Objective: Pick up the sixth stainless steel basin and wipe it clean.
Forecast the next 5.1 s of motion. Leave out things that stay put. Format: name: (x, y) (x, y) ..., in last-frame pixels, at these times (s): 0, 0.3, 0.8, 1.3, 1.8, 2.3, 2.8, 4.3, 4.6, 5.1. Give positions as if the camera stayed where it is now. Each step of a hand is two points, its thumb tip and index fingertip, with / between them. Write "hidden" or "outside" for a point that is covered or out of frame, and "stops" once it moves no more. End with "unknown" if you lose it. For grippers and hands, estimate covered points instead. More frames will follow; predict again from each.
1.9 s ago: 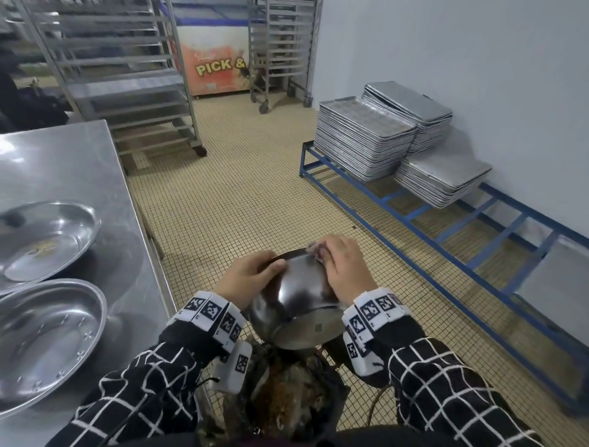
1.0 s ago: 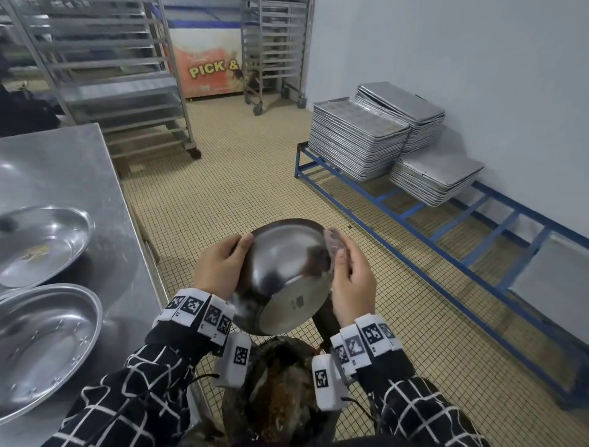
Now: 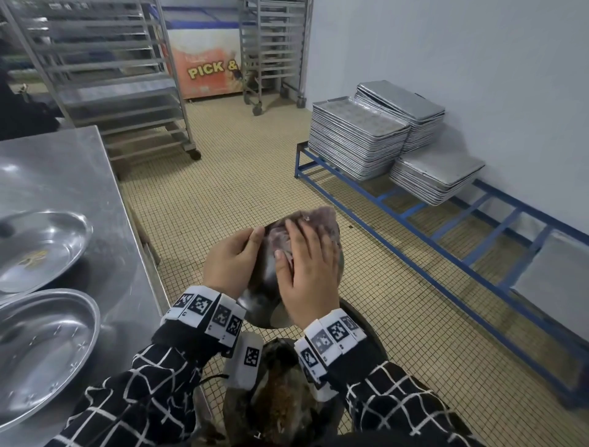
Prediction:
large stainless steel basin: (272, 274) (291, 275) (295, 277) (288, 301) (288, 280) (275, 275) (277, 281) (278, 288) (281, 281) (279, 274)
small grey-brown cloth: (308, 230) (346, 240) (357, 247) (294, 246) (343, 253) (312, 234) (309, 230) (324, 237) (335, 248) (332, 270)
left hand: (260, 226)/(268, 245) (259, 232)/(261, 252) (249, 246)/(253, 246) (270, 245)/(273, 261) (246, 233)/(254, 242) (260, 230)/(262, 253) (257, 230)/(259, 259) (246, 246)/(255, 258) (241, 242)/(252, 257) (245, 240)/(258, 257)
right hand: (281, 251)/(290, 223) (346, 247)/(346, 240) (358, 244)/(349, 248) (302, 250)/(301, 237) (352, 253)/(342, 259) (298, 253)/(301, 237) (300, 247)/(297, 232) (325, 250)/(321, 248) (338, 254)/(330, 256) (349, 254)/(332, 261)

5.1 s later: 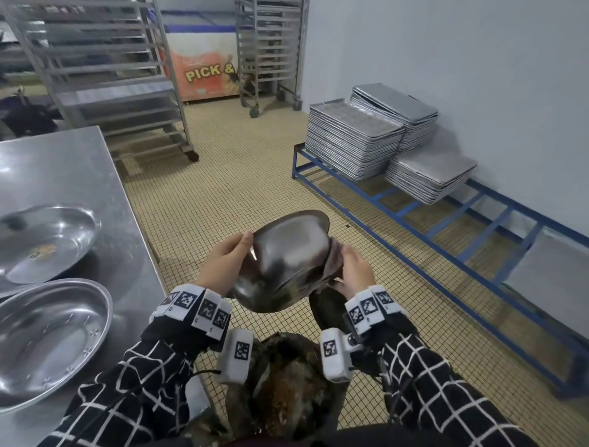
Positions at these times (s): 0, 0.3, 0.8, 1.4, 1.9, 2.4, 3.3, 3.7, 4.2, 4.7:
large stainless steel basin: (283, 261) (293, 253) (298, 216) (298, 213) (331, 222) (320, 203) (318, 184) (313, 182) (315, 187) (313, 196)
small grey-brown cloth: (333, 258) (348, 278) (351, 255) (355, 227) (314, 210) (338, 196) (288, 246) (312, 226) (300, 238) (295, 238)
left hand: (252, 227)/(264, 243) (272, 247)/(267, 273) (262, 249)/(255, 236) (263, 213)/(264, 207) (290, 208)/(297, 210) (273, 209)/(275, 213) (277, 203)/(274, 201) (268, 198)/(274, 203) (271, 206)/(270, 200) (263, 208)/(266, 206)
right hand: (349, 243)/(333, 250) (338, 244)/(330, 250) (342, 254)/(346, 253) (353, 226)/(353, 211) (321, 219)/(316, 200) (342, 207)/(338, 190) (284, 247)/(285, 239) (299, 225)/(311, 220) (296, 241)/(304, 230) (293, 255)/(295, 230)

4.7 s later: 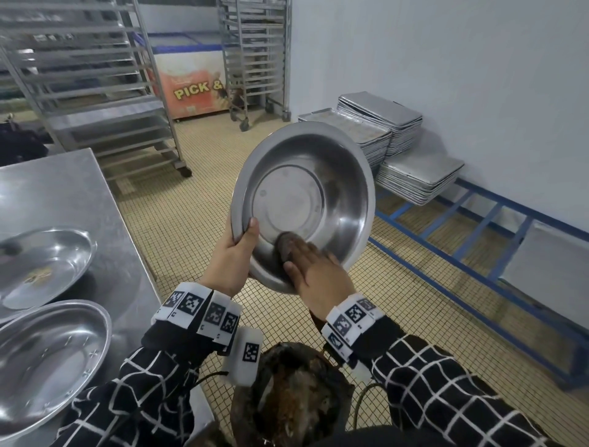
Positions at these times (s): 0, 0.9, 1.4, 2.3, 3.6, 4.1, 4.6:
large stainless steel basin: (303, 205) (298, 212) (293, 182) (265, 203) (288, 218) (287, 240) (275, 187)
small grey-brown cloth: (289, 246) (370, 202) (350, 216) (312, 240) (336, 199) (353, 220) (337, 236)
left hand: (256, 219)/(259, 216) (253, 223)/(257, 223) (272, 229)/(235, 199) (239, 225)/(241, 226) (245, 220)/(249, 221) (241, 230)/(244, 236) (268, 242)/(269, 238)
right hand: (288, 263)/(288, 238) (351, 209)/(377, 194) (346, 213)/(352, 219) (300, 246)/(303, 232) (320, 230)/(331, 200) (337, 219)/(351, 228) (330, 223)/(325, 228)

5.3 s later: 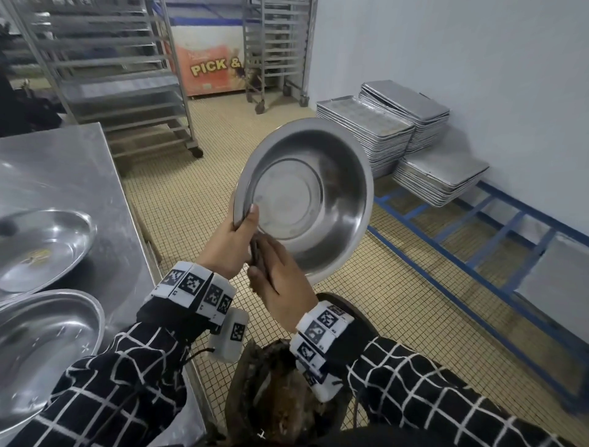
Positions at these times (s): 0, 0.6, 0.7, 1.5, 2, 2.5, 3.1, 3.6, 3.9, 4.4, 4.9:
large stainless steel basin: (303, 200) (306, 199) (305, 200) (305, 235) (293, 224) (269, 178) (280, 211) (287, 221) (289, 208) (300, 228) (302, 253)
small grey-brown cloth: (259, 252) (264, 247) (276, 251) (370, 204) (369, 218) (340, 232) (254, 267) (310, 239) (265, 263) (352, 204) (376, 233)
left hand: (256, 202)/(268, 215) (259, 199)/(262, 199) (257, 198)/(262, 195) (261, 223)/(270, 238) (252, 235)/(239, 217) (256, 238)/(254, 229) (243, 232)/(239, 220) (243, 217)/(248, 218) (242, 209)/(246, 206) (255, 222)/(263, 232) (253, 234)/(253, 231)
right hand: (252, 266)/(253, 233) (268, 264)/(266, 237) (279, 266)/(276, 242) (364, 212)/(369, 204) (360, 223)/(367, 228) (338, 227)/(332, 234) (263, 284)/(252, 260) (291, 265)/(299, 242) (273, 287)/(264, 264) (343, 237)/(352, 208) (359, 235)/(366, 229)

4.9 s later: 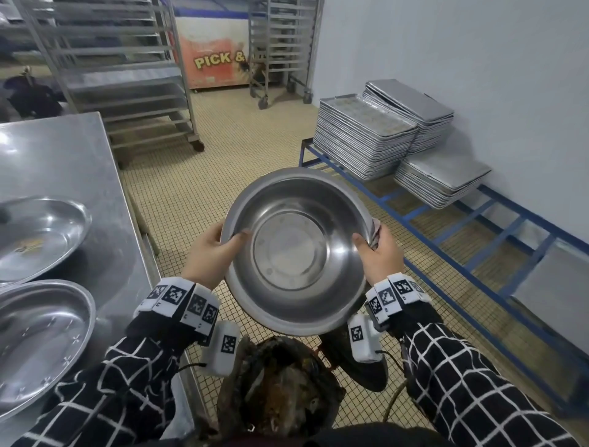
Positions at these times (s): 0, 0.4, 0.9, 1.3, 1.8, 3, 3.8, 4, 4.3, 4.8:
large stainless steel basin: (297, 251) (290, 188) (264, 201) (277, 222) (275, 219) (292, 245) (289, 267) (285, 230) (290, 219) (286, 262)
small grey-brown cloth: (374, 233) (360, 242) (320, 229) (288, 256) (270, 273) (367, 243) (363, 249) (361, 246) stops
left hand: (248, 230)/(249, 227) (274, 244)/(270, 230) (227, 217)/(225, 203) (231, 211)/(238, 212) (225, 209)/(231, 213) (240, 231)/(246, 234) (229, 240)/(235, 242) (221, 227)/(228, 232) (229, 232)/(231, 240) (225, 238)/(226, 235)
right hand: (356, 234)/(363, 229) (345, 229)/(349, 227) (307, 240)/(305, 226) (285, 274)/(290, 247) (272, 287)/(263, 273) (360, 238)/(361, 246) (350, 245)/(349, 246) (350, 239)/(349, 244) (350, 238)/(352, 240) (347, 243)/(348, 241)

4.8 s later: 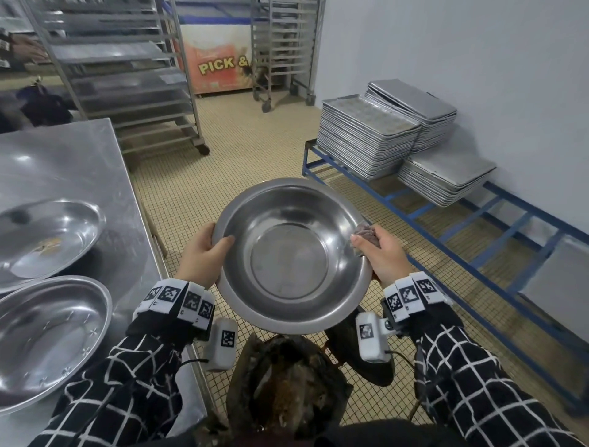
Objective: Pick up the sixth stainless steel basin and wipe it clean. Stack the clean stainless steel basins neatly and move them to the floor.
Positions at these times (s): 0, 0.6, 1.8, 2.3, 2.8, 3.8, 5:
large stainless steel basin: (293, 255) (300, 189) (317, 193) (294, 237) (321, 182) (57, 353) outside
small grey-brown cloth: (366, 237) (368, 225) (374, 237) (374, 227) (383, 223) (181, 277) outside
left hand: (234, 233)/(235, 230) (255, 221)/(252, 221) (282, 229)/(274, 229) (232, 214)/(232, 215) (292, 226)/(286, 221) outside outside
right hand: (351, 236)/(353, 235) (352, 220)/(358, 218) (360, 229)/(364, 228) (359, 223)/(360, 222) (367, 216)/(371, 214) (158, 284)/(162, 280) outside

